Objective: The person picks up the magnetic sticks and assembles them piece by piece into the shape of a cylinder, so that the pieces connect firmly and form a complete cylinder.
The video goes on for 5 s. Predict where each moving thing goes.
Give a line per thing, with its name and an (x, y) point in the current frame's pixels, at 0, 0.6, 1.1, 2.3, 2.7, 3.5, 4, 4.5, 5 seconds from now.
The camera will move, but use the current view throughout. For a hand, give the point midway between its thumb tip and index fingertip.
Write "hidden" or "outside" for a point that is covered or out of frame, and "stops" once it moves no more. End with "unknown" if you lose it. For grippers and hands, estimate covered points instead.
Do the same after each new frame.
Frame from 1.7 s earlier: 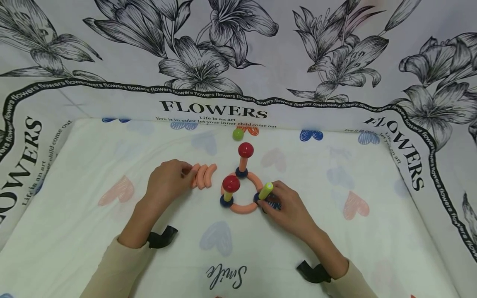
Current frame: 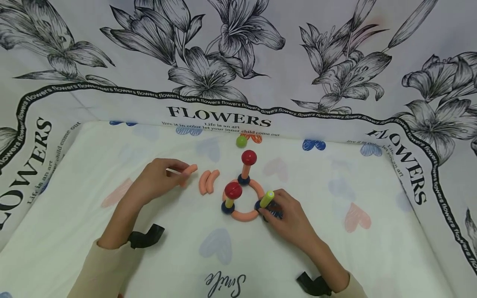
curved orange magnetic stick: (186, 174) (198, 166) (216, 158) (231, 166) (231, 166) (231, 166) (230, 167) (230, 169) (227, 176)
left hand: (185, 171) (194, 164) (213, 155) (226, 162) (225, 160) (233, 175) (238, 177) (237, 181) (233, 184)

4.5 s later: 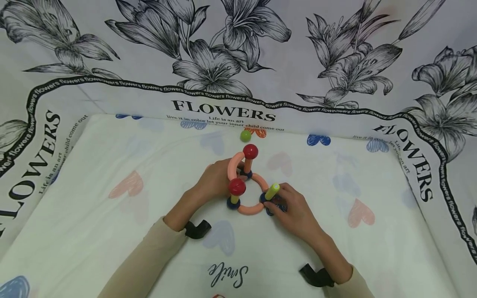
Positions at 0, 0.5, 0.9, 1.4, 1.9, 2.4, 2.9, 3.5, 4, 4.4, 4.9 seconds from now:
curved orange magnetic stick: (233, 164) (230, 170) (227, 173) (228, 180) stops
green magnetic ball: (245, 136) (245, 136) (245, 136) (245, 136) (245, 136) (245, 136) (245, 136) (245, 135) (246, 137) (253, 141) (263, 148)
left hand: (240, 175) (237, 179) (232, 180) (227, 183) (226, 184) (224, 187) (226, 185) stops
right hand: (260, 202) (261, 199) (259, 195) (258, 189) (260, 187) (266, 165) (253, 146) (240, 135) (239, 137) (246, 140) (257, 147)

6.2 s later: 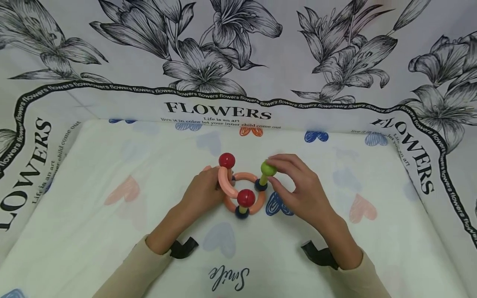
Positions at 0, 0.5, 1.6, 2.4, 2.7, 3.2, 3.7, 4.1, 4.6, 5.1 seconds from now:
curved orange magnetic stick: (224, 183) (225, 182) (225, 183) (226, 182) (226, 183) (229, 185) (235, 189) (245, 192) (250, 192) (254, 191)
green magnetic ball: (269, 167) (269, 167) (269, 167) (269, 168) (269, 168) (270, 165) (269, 161) (267, 155) (266, 154) (264, 152)
left hand: (226, 186) (225, 186) (225, 185) (224, 186) (223, 187) (222, 186) (221, 189) (226, 191) (229, 196) (230, 198)
right hand: (262, 172) (263, 172) (263, 184) (231, 215) (233, 214) (238, 214) (246, 211) (254, 204) (258, 203) (261, 201)

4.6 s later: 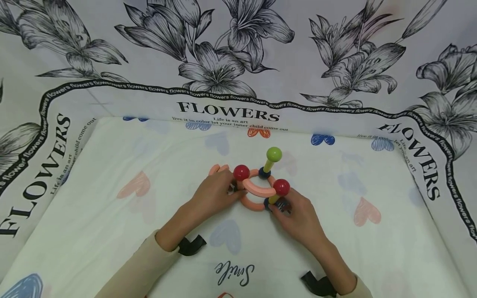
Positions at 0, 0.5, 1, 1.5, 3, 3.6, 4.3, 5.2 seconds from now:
curved orange magnetic stick: (257, 190) (261, 190) (269, 193) stops
left hand: (237, 194) (238, 196) (242, 200) (242, 201) (223, 174) (208, 166) (210, 171) (209, 171)

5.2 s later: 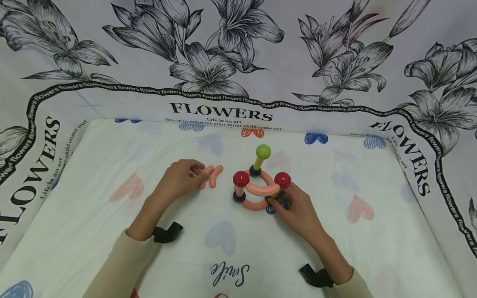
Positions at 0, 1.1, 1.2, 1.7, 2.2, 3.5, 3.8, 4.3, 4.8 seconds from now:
curved orange magnetic stick: (205, 175) (207, 165) (211, 161) (229, 152) (240, 156) stops
left hand: (202, 172) (205, 163) (209, 160) (230, 152) (238, 153) (240, 153) (240, 153) (246, 168) (254, 170)

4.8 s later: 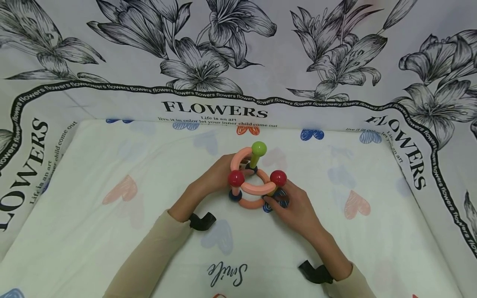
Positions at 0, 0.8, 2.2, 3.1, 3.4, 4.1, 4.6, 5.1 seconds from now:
curved orange magnetic stick: (258, 190) (261, 193) (273, 190) (277, 181) (277, 180) (281, 175) stops
green magnetic ball: (259, 149) (256, 150) (249, 151) (234, 160) (233, 160) (234, 168) stops
curved orange magnetic stick: (238, 156) (237, 160) (237, 168) (237, 184) (237, 184) (245, 191) stops
left hand: (249, 169) (247, 171) (241, 173) (227, 178) (227, 179) (229, 189) stops
right hand: (261, 192) (262, 192) (267, 186) (259, 177) (259, 177) (258, 175) (267, 175) (266, 198)

